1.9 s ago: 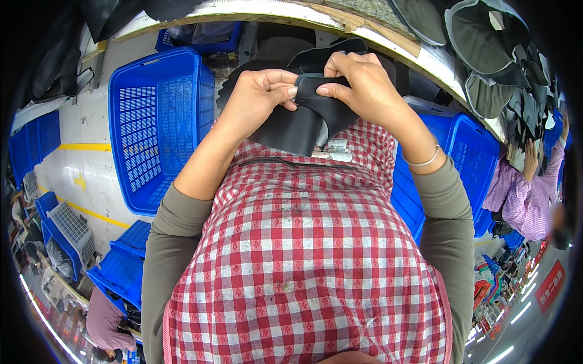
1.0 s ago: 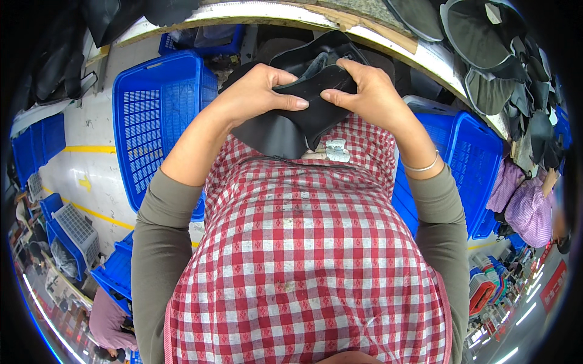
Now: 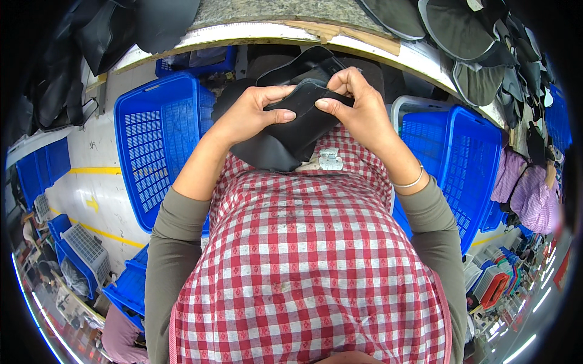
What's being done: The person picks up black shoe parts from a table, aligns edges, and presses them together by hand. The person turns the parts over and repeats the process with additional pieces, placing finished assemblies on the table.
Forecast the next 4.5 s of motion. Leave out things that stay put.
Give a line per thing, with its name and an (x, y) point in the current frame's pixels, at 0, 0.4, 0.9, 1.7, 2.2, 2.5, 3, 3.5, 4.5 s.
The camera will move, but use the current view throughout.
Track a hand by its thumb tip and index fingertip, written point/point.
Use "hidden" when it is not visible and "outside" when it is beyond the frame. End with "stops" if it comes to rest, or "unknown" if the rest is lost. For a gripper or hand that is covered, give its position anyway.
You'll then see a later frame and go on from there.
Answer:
black leather shoe upper: (284, 123) (284, 125) (291, 121) (289, 122) (291, 124) (290, 121) (122, 43) hidden hidden
black leather shoe upper: (394, 16) (394, 16) (394, 16) (394, 16) (394, 16) (394, 16) (394, 16) (394, 16) outside
left hand: (294, 119)/(303, 91) (295, 121)/(308, 98) (298, 93)/(300, 84) (299, 95)/(302, 93) (305, 91)/(300, 87) (290, 114)/(284, 107) (95, 90)/(84, 88) unknown
right hand: (317, 103)/(332, 87) (319, 105)/(324, 87) (315, 103)/(325, 84) (302, 106)/(315, 92) (306, 103)/(320, 99) (316, 93)/(323, 92) (350, 59)/(354, 34) (346, 52)/(344, 48) (369, 40)/(355, 18)

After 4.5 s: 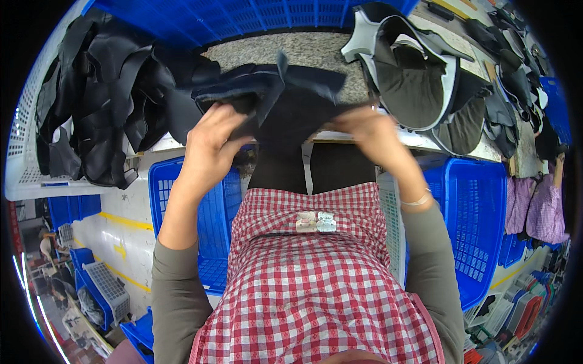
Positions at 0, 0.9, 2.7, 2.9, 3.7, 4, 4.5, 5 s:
black leather shoe upper: (282, 100) (279, 108) (300, 111) (298, 115) (291, 132) (290, 132) (294, 95) (286, 105)
left hand: (247, 131)/(251, 102) (249, 159)/(240, 147) (260, 142)/(264, 141) (269, 150)/(276, 136) (268, 171)/(273, 155) (266, 172)/(268, 158) (329, 246)/(361, 221) (301, 144)/(313, 131)
right hand: (349, 128)/(335, 111) (380, 47)/(379, 57) (330, 118)/(317, 105) (325, 133)/(316, 124) (318, 154)/(309, 148) (329, 172)/(313, 155) (341, 67)/(336, 75) (331, 96)/(325, 97)

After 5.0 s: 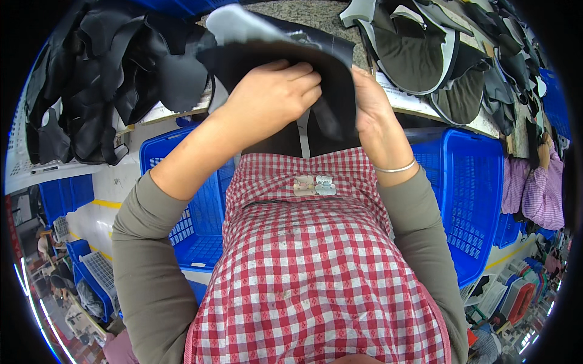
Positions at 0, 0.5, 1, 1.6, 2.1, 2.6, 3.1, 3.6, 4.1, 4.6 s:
black leather shoe upper: (287, 55) (290, 38) (278, 62) (302, 126) (304, 140) (312, 147) (310, 154) (311, 151) (297, 174) (311, 178)
left hand: (300, 100)/(312, 87) (287, 82)/(283, 73) (269, 84)/(279, 81) (221, 127)/(246, 164) (277, 159)/(278, 141) (301, 163)/(303, 160) (300, 171)/(307, 165) (300, 170)/(304, 164) (281, 155)/(283, 149) (286, 174)/(293, 166)
right hand: (330, 54)/(324, 56) (314, 56)/(311, 64) (315, 70)/(310, 73) (334, 168)/(326, 160) (331, 171)/(323, 166) (317, 182)/(321, 170) (310, 178)/(325, 171) (310, 177)/(321, 170) (286, 175)/(298, 153) (314, 186)/(315, 178)

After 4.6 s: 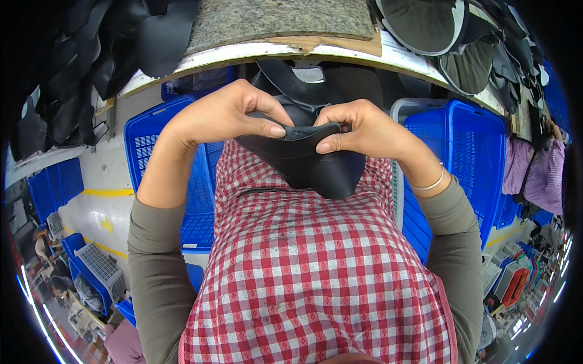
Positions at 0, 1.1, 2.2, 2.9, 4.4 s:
black leather shoe upper: (310, 141) (289, 131) (290, 133) (294, 136) (289, 141)
left hand: (280, 136)/(288, 127) (255, 117)/(265, 113) (267, 126)/(247, 109) (273, 114)/(270, 110) (192, 72)/(188, 50)
right hand: (314, 150)/(314, 141) (295, 139)/(300, 126) (280, 128)/(281, 115) (280, 137)/(286, 124) (390, 99)/(386, 84)

